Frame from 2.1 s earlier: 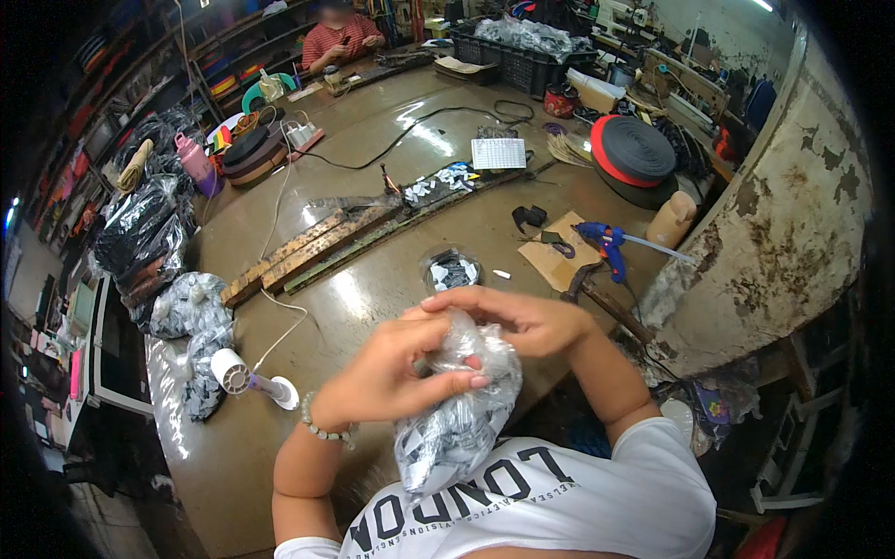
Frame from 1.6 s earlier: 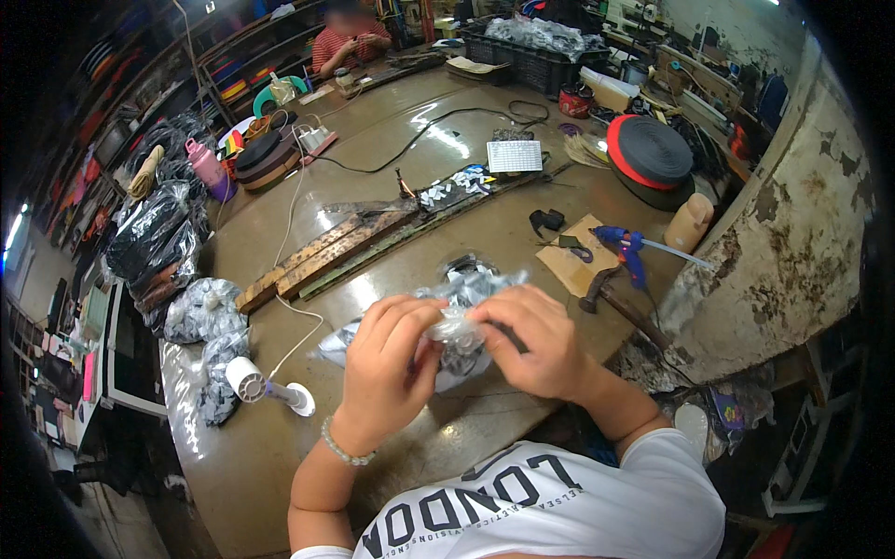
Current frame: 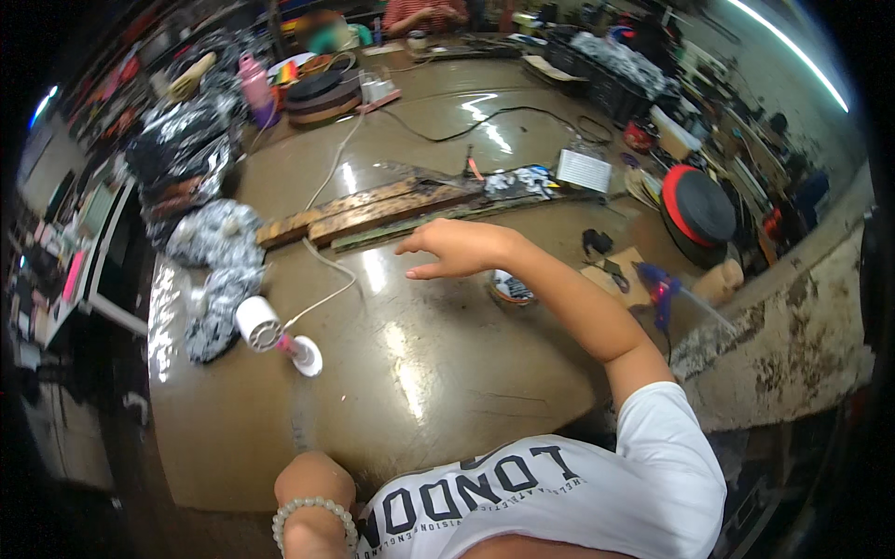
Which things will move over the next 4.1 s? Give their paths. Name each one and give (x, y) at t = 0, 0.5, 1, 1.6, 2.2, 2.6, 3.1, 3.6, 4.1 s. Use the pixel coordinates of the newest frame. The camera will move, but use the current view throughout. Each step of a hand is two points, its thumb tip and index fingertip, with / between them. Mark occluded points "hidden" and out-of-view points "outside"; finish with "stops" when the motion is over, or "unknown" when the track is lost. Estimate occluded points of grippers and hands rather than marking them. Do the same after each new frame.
clear plastic bag of label ribbon: (189, 240) (189, 240) (189, 240) (189, 240) (192, 243) (117, 219) (396, 199) (479, 371) (447, 368)
right hand: (413, 275)/(403, 250) (369, 222)/(368, 184) (369, 239)/(362, 194) (368, 255)/(359, 208) (440, 292)/(427, 251) (529, 300)/(508, 251) (622, 254)/(600, 200) (480, 365)/(468, 332) (444, 343)/(445, 322)

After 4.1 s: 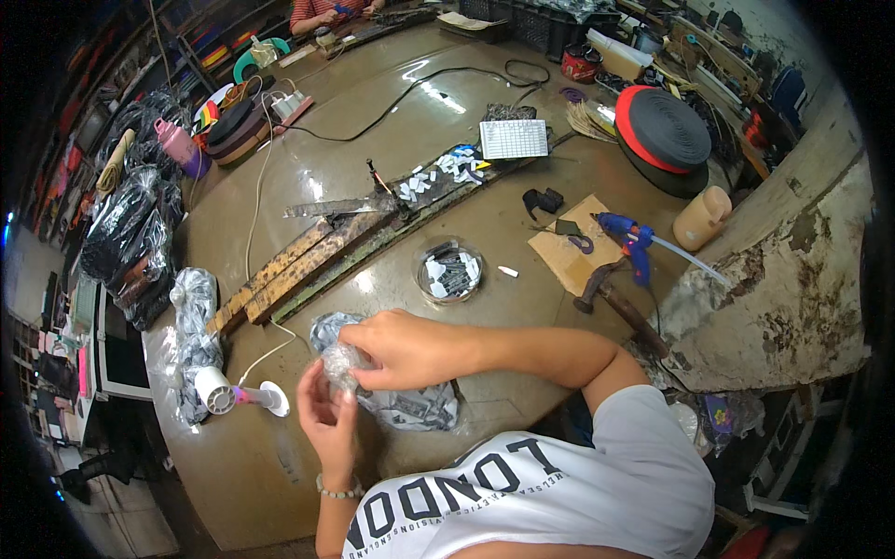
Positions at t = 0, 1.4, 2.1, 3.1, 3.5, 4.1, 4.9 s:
clear plastic bag of label ribbon: (394, 389) (391, 405) (393, 375) (404, 414) (394, 399) (380, 409) (387, 391)
left hand: (354, 391)/(319, 362) (360, 429)/(344, 404) (354, 415)/(339, 400) (358, 415)/(360, 401) (318, 422)/(327, 412) (307, 424)/(268, 397) (301, 416)/(292, 401)
right hand: (362, 379)/(364, 354) (345, 333)/(344, 338) (374, 369)/(359, 334) (414, 395)/(405, 378) (436, 377)/(415, 372) (449, 364)/(442, 322) (480, 333)/(455, 311)

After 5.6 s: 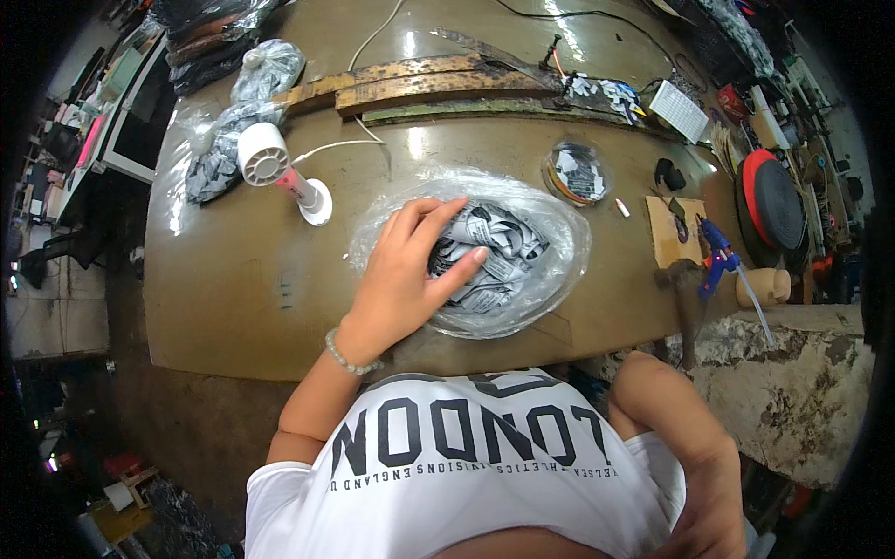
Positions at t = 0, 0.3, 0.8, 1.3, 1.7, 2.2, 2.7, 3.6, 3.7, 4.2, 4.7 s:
long black-and-white printed label ribbon: (487, 254) (486, 254) (472, 241) (507, 235) (495, 230) (562, 190) (539, 176) (502, 162) (534, 137) (660, 55) (665, 120)
left hand: (475, 258)/(463, 205) (457, 277)/(459, 261) (430, 294)/(426, 282) (478, 254)/(476, 216) (413, 244)/(427, 206) (477, 234)/(490, 189) (521, 266)/(475, 144) (447, 49)/(457, 23) (507, 30)/outside (490, 116)/(520, 100) (428, 133)/(448, 145)

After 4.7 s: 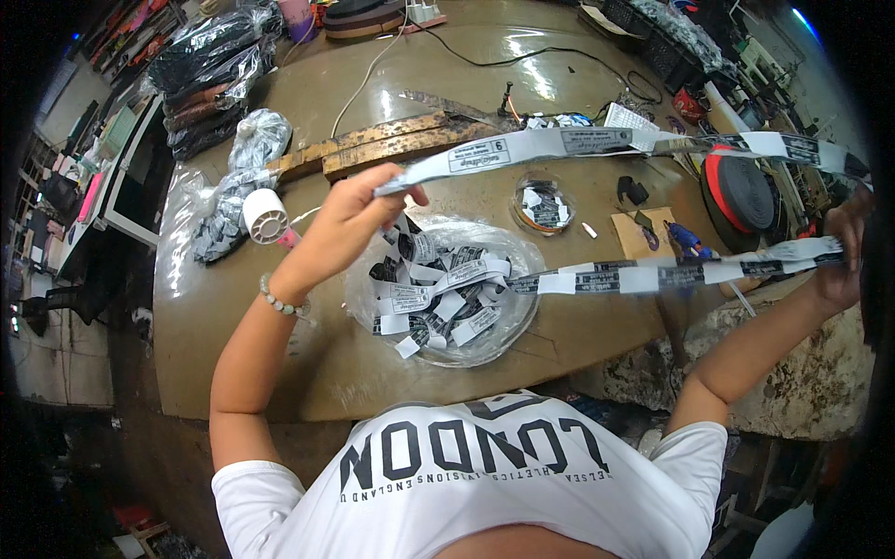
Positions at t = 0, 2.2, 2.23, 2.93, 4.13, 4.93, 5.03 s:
long black-and-white printed label ribbon: (587, 143) (478, 267) (476, 266) (504, 237) (505, 259) (489, 261) (487, 261)
left hand: (400, 190)/(418, 198) (449, 273)/(478, 218) (454, 268)/(482, 204) (464, 262)/(465, 230) (423, 234)/(429, 212) (390, 200)/(396, 183) (395, 205)/(400, 187)

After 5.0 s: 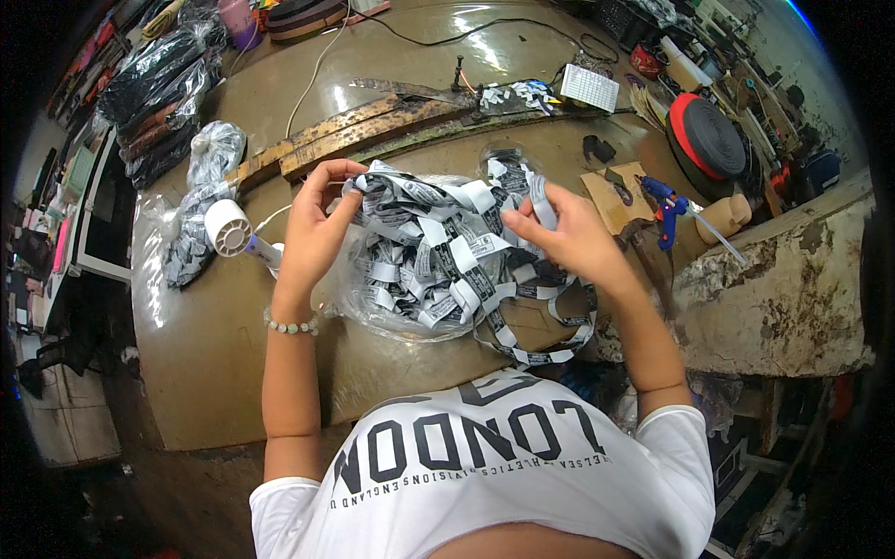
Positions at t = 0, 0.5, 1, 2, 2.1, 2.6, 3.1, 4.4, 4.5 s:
clear plastic bag of label ribbon: (413, 273) (413, 273) (415, 274) (377, 269) (373, 267) (367, 238) (367, 238) (368, 267) (378, 259)
long black-and-white printed label ribbon: (459, 238) (464, 243) (512, 222) (467, 215) (465, 218) (620, 270) (554, 246) (524, 261) (544, 277)
left hand: (356, 194)/(359, 175) (382, 224)/(384, 174) (416, 256)/(417, 226) (359, 251)/(346, 232) (351, 249)/(337, 230) (531, 305)/(569, 177) (497, 212)/(515, 176) (393, 236)/(382, 221) (398, 249)/(382, 212)
right hand: (508, 218)/(532, 222) (545, 208)/(531, 208) (701, 119)/(681, 130) unknown

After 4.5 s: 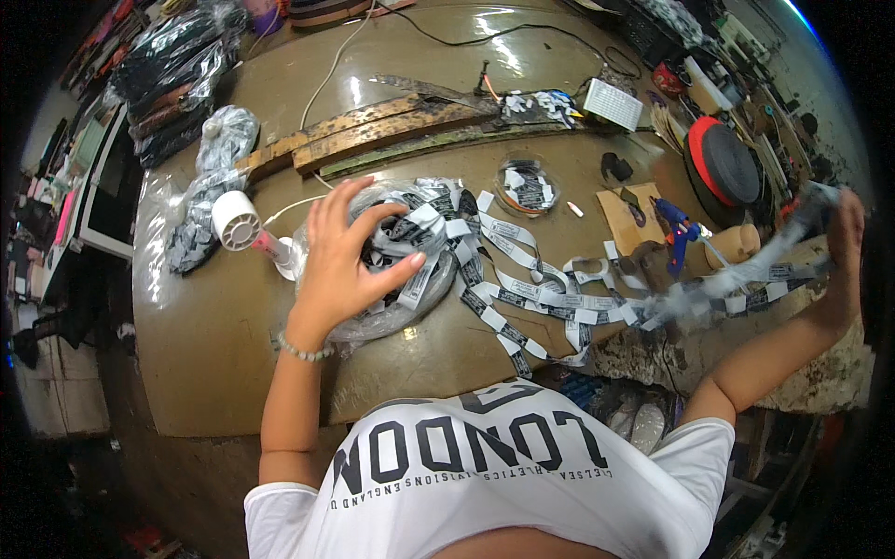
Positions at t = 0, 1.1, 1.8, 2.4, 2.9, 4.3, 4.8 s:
long black-and-white printed label ribbon: (552, 293) (484, 308) (555, 272) (563, 240) (529, 113) (481, 99) (478, 194)
left hand: (411, 256)/(397, 217) (358, 323)/(379, 276) (586, 278)/(570, 212) (561, 196)/(576, 233) (393, 59)/(366, 176) (30, 243)/(42, 226) (96, 274)/(104, 282)
right hand: (834, 197)/(825, 191) (580, 189)/(588, 142) (535, 81)/(517, 34) (629, 117)/(614, 80) (680, 151)/(643, 190) (691, 166)/(680, 157) (690, 178)/(680, 157)

